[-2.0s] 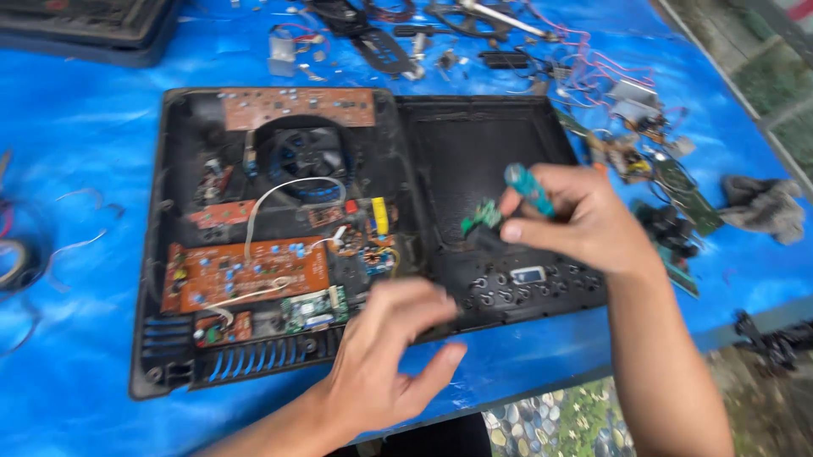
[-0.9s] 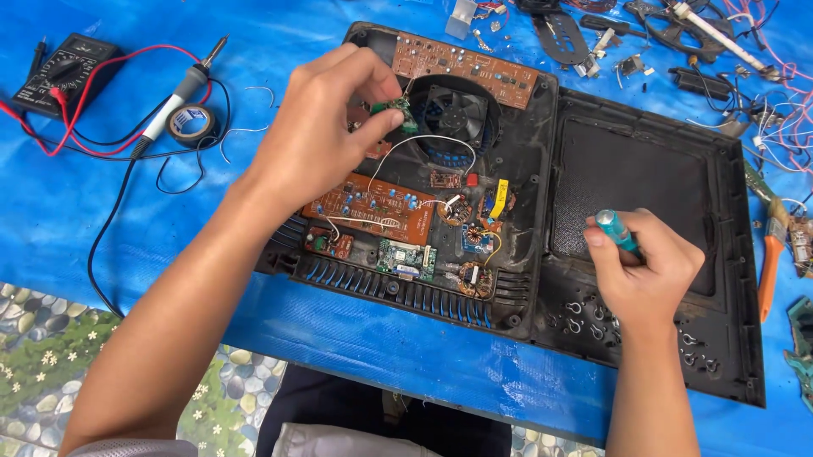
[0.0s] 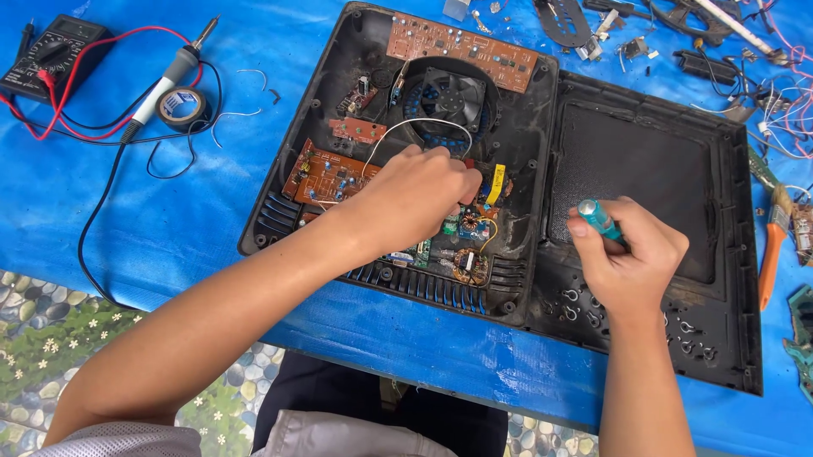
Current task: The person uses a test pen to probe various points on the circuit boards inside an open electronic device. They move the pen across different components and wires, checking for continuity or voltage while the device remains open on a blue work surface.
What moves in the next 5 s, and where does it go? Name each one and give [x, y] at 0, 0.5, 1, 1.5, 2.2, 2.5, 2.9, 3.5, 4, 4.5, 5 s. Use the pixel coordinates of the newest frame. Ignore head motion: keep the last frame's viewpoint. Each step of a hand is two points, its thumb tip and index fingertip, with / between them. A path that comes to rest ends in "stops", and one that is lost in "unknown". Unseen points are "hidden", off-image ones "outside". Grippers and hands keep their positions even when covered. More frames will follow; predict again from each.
small green circuit board: [451, 222] [460, 128] [378, 90] [402, 125] [403, 156] stops
left hand: [426, 199]/[455, 203] [453, 119]/[462, 101] [370, 78]/[371, 69] [393, 109]/[406, 94] [407, 116]/[416, 113] [414, 118]/[412, 114] [384, 169]/[415, 114] [385, 169]/[422, 108] stops

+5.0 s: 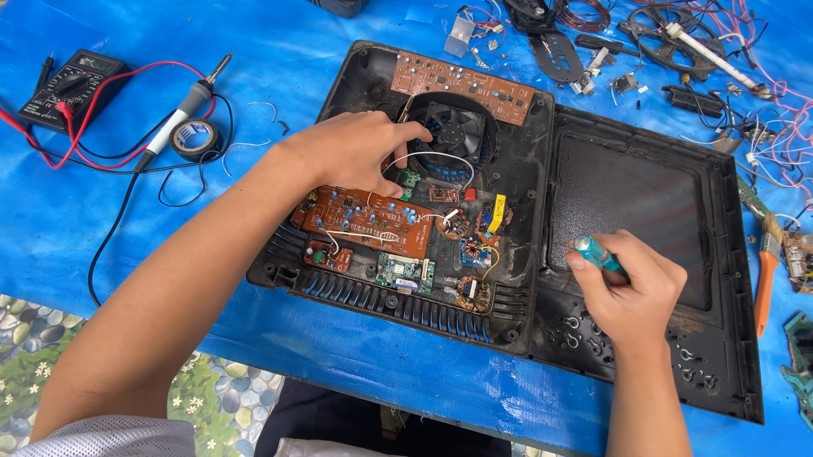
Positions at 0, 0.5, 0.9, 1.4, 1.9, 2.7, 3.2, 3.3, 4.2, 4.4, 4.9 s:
teal test pen: [594, 254] [595, 253] [594, 253] [593, 252] [592, 253] [597, 257] [591, 265] [591, 272] [600, 287] [599, 286] [598, 280]
left hand: [397, 198]/[429, 137] [393, 199]/[427, 140] [394, 199]/[429, 138] [395, 199]/[428, 140] [395, 198]/[428, 140] [358, 119]/[375, 108] [351, 163]/[347, 153] [350, 161]/[345, 154] [346, 150]/[334, 154] stops
right hand: [573, 250]/[584, 252] [572, 250]/[585, 252] [571, 250]/[584, 251] [571, 250]/[584, 252] [571, 250]/[583, 253] [574, 252]/[587, 254] [569, 261]/[572, 257] stops

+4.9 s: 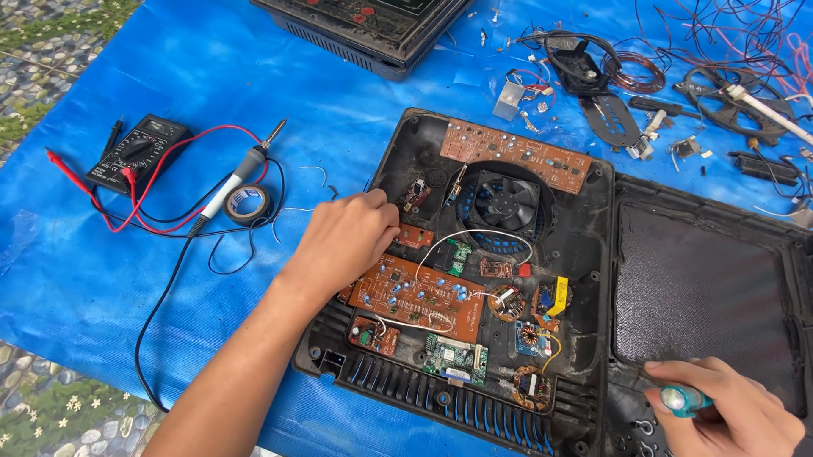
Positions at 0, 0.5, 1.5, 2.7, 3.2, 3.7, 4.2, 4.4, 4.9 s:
teal test pen: [685, 399] [674, 396] [671, 396] [664, 396] stops
right hand: [646, 376]/[654, 366] [638, 375]/[642, 366] stops

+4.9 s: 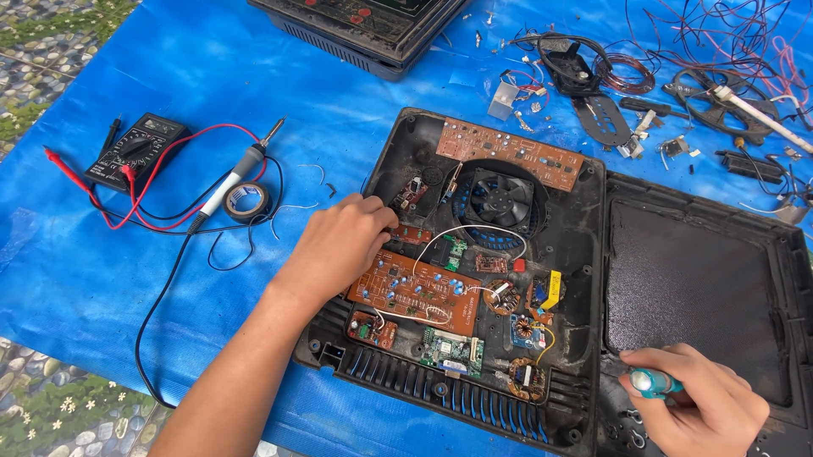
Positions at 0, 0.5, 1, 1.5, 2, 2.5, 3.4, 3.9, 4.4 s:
teal test pen: [654, 382] [652, 381] [648, 380] [648, 381] [646, 381] [645, 380] [641, 378] stops
right hand: [628, 365]/[630, 355] [626, 367]/[630, 356] [623, 367]/[626, 357] [621, 368]/[624, 356] [620, 367]/[623, 359] [619, 366]/[623, 358] [613, 366]/[619, 358] stops

